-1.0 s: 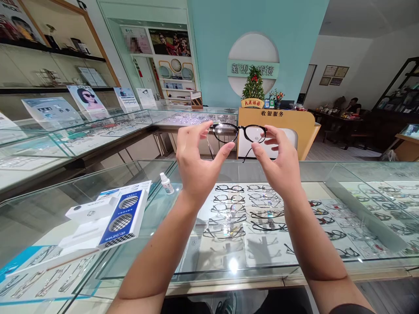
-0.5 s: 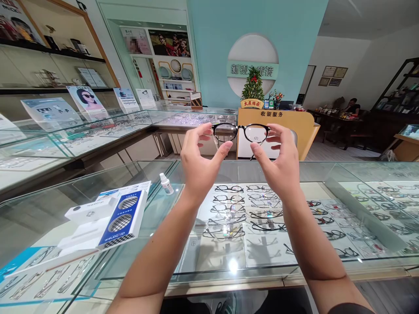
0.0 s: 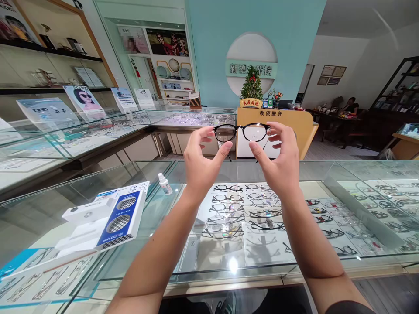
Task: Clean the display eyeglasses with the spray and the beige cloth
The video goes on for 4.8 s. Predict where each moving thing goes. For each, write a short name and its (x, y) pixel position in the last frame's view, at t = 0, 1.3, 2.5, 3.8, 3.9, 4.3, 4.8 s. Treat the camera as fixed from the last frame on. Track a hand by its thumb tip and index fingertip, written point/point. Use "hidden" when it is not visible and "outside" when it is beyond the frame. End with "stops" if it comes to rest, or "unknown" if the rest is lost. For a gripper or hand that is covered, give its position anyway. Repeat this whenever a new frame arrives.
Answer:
black round-frame eyeglasses: (240, 133) (239, 137) (241, 136) (226, 131) (227, 132) (233, 135) (231, 137)
left hand: (231, 143)/(214, 129) (239, 148)/(214, 136) (235, 147)/(218, 136) (222, 142)/(197, 124) (223, 144)/(197, 125) (227, 147)/(203, 127) (226, 148)/(203, 122)
right hand: (251, 144)/(265, 125) (255, 145)/(259, 129) (254, 146)/(262, 129) (247, 148)/(250, 123) (248, 145)/(251, 124) (260, 136)/(258, 130) (258, 137)/(255, 134)

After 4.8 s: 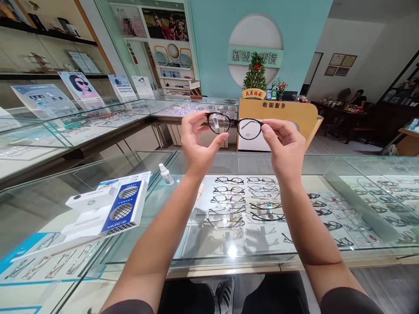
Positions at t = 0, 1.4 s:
black round-frame eyeglasses: (234, 126) (245, 143)
left hand: (228, 138)/(205, 110) (244, 152)/(235, 124)
right hand: (263, 126)/(260, 123) (247, 140)/(247, 147)

